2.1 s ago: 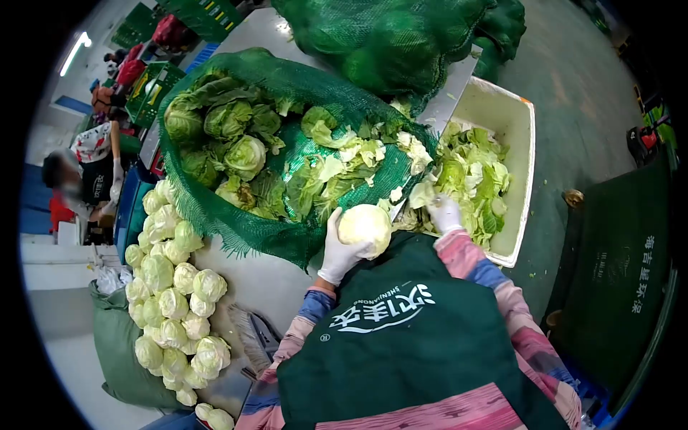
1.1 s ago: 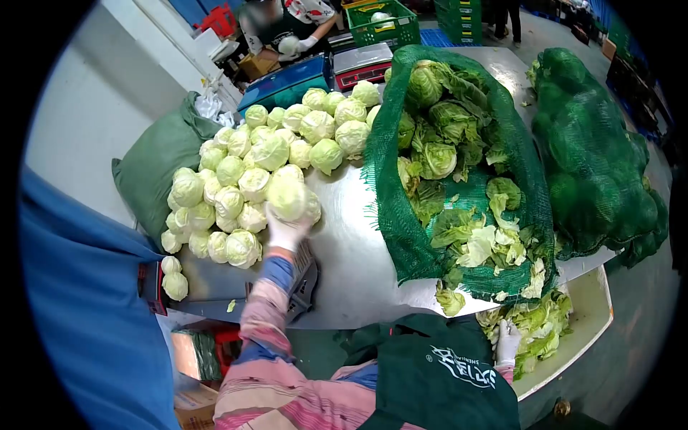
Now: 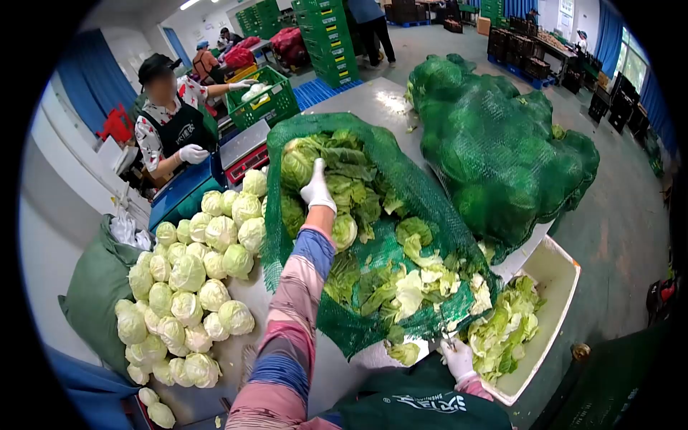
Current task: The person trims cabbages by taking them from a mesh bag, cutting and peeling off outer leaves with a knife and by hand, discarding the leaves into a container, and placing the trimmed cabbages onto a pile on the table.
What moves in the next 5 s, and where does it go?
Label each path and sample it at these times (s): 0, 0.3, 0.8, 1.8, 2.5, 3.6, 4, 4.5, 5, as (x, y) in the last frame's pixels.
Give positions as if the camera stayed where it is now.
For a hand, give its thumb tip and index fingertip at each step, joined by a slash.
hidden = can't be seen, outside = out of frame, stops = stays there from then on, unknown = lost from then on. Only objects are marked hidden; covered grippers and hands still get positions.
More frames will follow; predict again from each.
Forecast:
cabbage with green outer leaves: (302, 164) (302, 161) (360, 210) (465, 320) (421, 326) (423, 331) (428, 331) (427, 327) (428, 322)
small knife: (445, 338) (444, 330) (475, 303) (473, 329) (446, 329) (449, 323) (447, 309) (457, 313) (457, 288)
left hand: (318, 163)/(310, 179) (301, 151)/(289, 155) (359, 224)/(335, 203) (461, 340)/(452, 291) (418, 326)/(404, 309) (421, 338)/(398, 316) (426, 340)/(412, 311) (425, 333)/(410, 315) (417, 333)/(404, 311)
right hand: (442, 344)/(443, 346) (442, 340)/(441, 340) (470, 313)/(473, 303) (467, 340)/(472, 337) (442, 337)/(448, 318) (442, 331)/(450, 308) (451, 314)/(453, 303) (452, 324)/(464, 300) (460, 297)/(461, 287)

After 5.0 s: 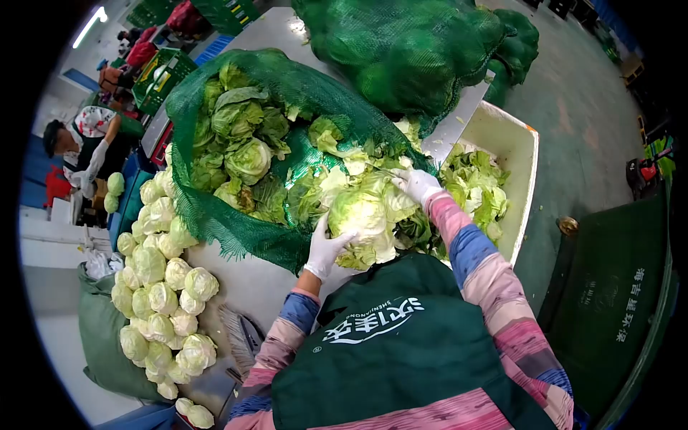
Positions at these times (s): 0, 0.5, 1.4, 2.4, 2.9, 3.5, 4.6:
cabbage with green outer leaves: (358, 216) (358, 194) (354, 210) (388, 192) (388, 205) (373, 215) (349, 218)
small knife: (387, 172) (386, 178) (400, 186) (411, 163) (412, 175) (410, 198) (384, 216)
left hand: (353, 232)/(335, 213) (368, 208)/(331, 182) (356, 215)/(326, 217) (397, 213)/(358, 171) (395, 226)/(364, 190) (380, 226)/(347, 203) (320, 222)/(340, 202)
right hand: (393, 181)/(393, 171) (385, 194)/(385, 165) (403, 191)/(408, 186) (408, 164)/(411, 163) (397, 190)/(416, 160) (404, 208)/(405, 194) (388, 227)/(390, 202)

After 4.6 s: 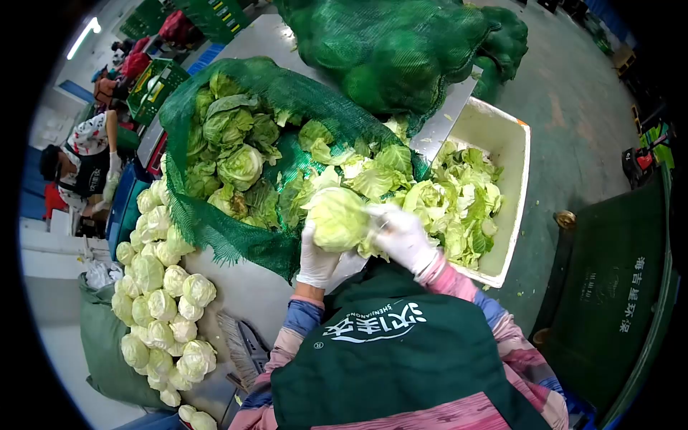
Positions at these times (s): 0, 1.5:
cabbage with green outer leaves: (338, 218) (368, 216)
small knife: (371, 215) (396, 185)
left hand: (308, 223)/(328, 204) (378, 235)/(349, 199)
right hand: (375, 226)/(377, 201) (392, 188)/(399, 183)

